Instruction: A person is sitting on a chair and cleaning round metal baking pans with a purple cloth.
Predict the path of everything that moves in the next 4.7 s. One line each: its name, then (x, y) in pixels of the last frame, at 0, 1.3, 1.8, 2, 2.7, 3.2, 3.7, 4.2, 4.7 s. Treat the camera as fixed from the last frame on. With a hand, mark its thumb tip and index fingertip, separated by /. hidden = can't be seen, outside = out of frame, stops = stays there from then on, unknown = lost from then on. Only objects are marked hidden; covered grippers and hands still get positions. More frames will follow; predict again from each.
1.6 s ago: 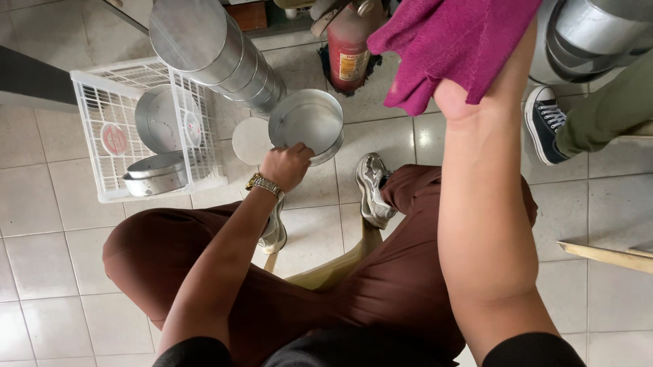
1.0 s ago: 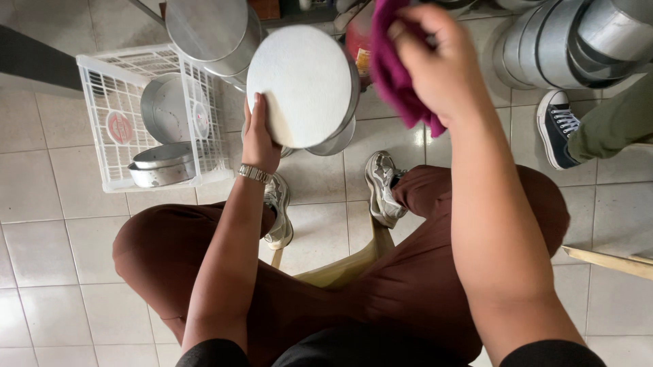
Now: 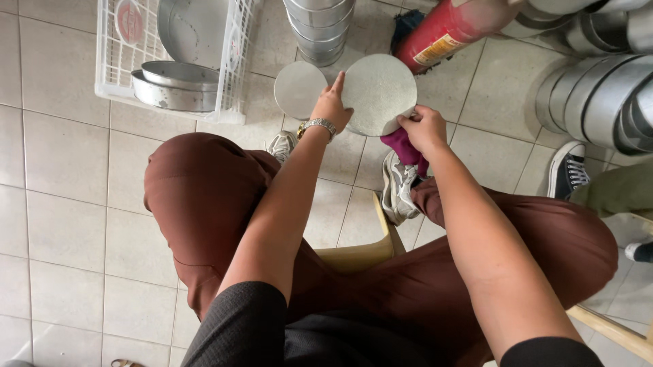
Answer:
purple cloth: (406, 149) (404, 150) (404, 151) (405, 152) (432, 93) (393, 51) (417, 55) (420, 74) (413, 63)
left hand: (355, 113)/(345, 70) (352, 120)/(345, 76) (355, 120)/(347, 76) (355, 119)/(341, 76) (373, 38)/(380, 44) (411, 85)/(400, 68) (420, 96)/(414, 59) (420, 103)/(411, 89) (386, 49)/(379, 48)
right hand: (399, 121)/(406, 114) (397, 123)/(404, 121) (398, 122)/(415, 113) (400, 118)/(422, 110) (442, 87)/(434, 101) (439, 62)/(421, 65) (441, 60)/(417, 87) (429, 69)/(426, 71) (477, 39)/(431, 47)

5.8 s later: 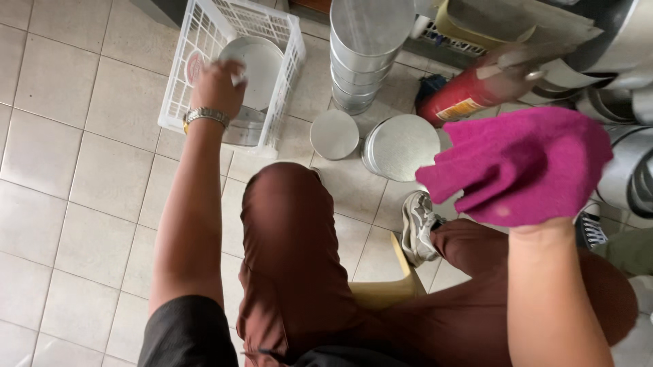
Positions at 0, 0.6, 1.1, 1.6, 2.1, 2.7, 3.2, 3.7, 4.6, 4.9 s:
purple cloth: (520, 166) (476, 139) (484, 145) (554, 166) (537, 147) (488, 127) (471, 135) (466, 120) (482, 108) (478, 130)
round metal baking pan with mottled base: (243, 119) (230, 107) (219, 72) outside (460, 155) (438, 133) (434, 122) (437, 135) (426, 144) (426, 149)
left hand: (244, 85)/(247, 75) (238, 125)/(236, 120) (237, 116)/(233, 115) (298, 105)/(282, 97) (414, 167)/(410, 173) (402, 134)/(403, 142) (396, 131)/(397, 137) (417, 147)/(414, 145) (410, 140)/(398, 152) (400, 131)/(389, 149)
right hand: (571, 142)/(535, 135) (508, 119)/(485, 95) (514, 121)/(498, 114) (584, 114)/(563, 140) (563, 102)/(513, 124) (474, 122)/(457, 123) (445, 154)/(438, 135) (432, 168)/(449, 144) (474, 143)/(483, 111) (478, 140)/(478, 115)

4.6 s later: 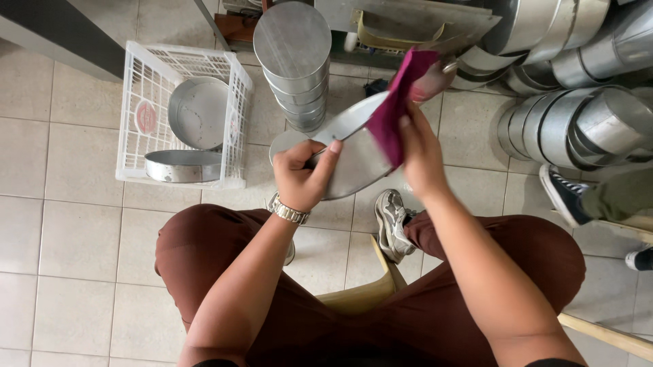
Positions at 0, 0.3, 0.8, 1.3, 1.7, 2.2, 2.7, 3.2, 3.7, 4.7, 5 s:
purple cloth: (398, 107) (401, 127) (421, 140) (423, 130) (363, 146) (366, 131) (373, 125) (395, 162) (432, 160) (375, 121) (359, 134)
round metal baking pan with mottled base: (353, 149) (355, 154) (361, 151) (371, 155) (352, 164) (350, 146) (356, 146) (350, 127) (370, 124) (362, 137) (367, 140)
left hand: (337, 149)/(331, 162) (328, 142)/(323, 161) (295, 144)/(292, 168) (326, 149)/(322, 142) (342, 141)/(332, 162) (321, 133)/(316, 162) (320, 136)/(316, 165) (267, 114)/(297, 123) (284, 124)/(313, 117) (302, 129)/(316, 140) (304, 135)/(318, 145)
right hand: (398, 139)/(400, 109) (402, 136)/(399, 113) (417, 100)/(395, 112) (413, 128)/(413, 140) (362, 160)/(364, 132) (345, 176)/(368, 124) (335, 186)/(357, 130) (388, 132)/(365, 123) (436, 114)/(406, 107) (361, 192)/(360, 155) (342, 196)/(338, 158)

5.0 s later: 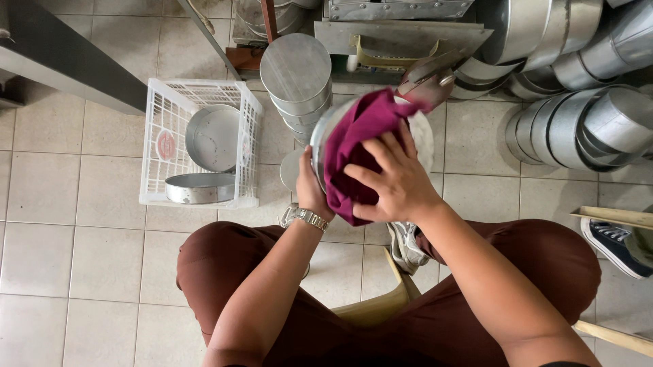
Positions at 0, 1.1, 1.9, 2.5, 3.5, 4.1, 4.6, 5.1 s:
purple cloth: (362, 148) (354, 156) (360, 152) (381, 173) (383, 150) (377, 153) (385, 151) (371, 137)
round metal baking pan with mottled base: (371, 153) (361, 141) (376, 151) (379, 148) (374, 146) (367, 140) (373, 143) (347, 121)
left hand: (312, 152)/(326, 161) (303, 144)/(319, 154) (317, 150)/(330, 162) (324, 144)/(340, 159) (314, 146)/(336, 156) (306, 145)/(321, 147) (305, 156)/(323, 168) (289, 143)/(318, 138)
right hand: (349, 207)/(343, 171) (360, 164)/(361, 135) (355, 178)/(360, 169) (407, 135)/(413, 122) (353, 174)/(362, 125) (339, 207)/(331, 165) (352, 192)/(352, 149) (349, 183)/(356, 128)

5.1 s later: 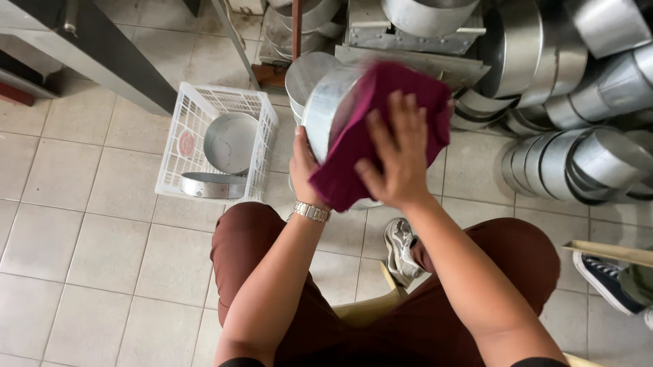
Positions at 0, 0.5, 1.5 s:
purple cloth: (380, 133) (368, 171) (373, 167)
round metal baking pan with mottled base: (359, 124) (383, 142) (378, 143)
left hand: (307, 138)/(331, 138) (319, 150)/(335, 156) (319, 157)/(335, 174)
right hand: (357, 171)/(367, 123) (347, 200)/(348, 167) (353, 193)/(361, 152)

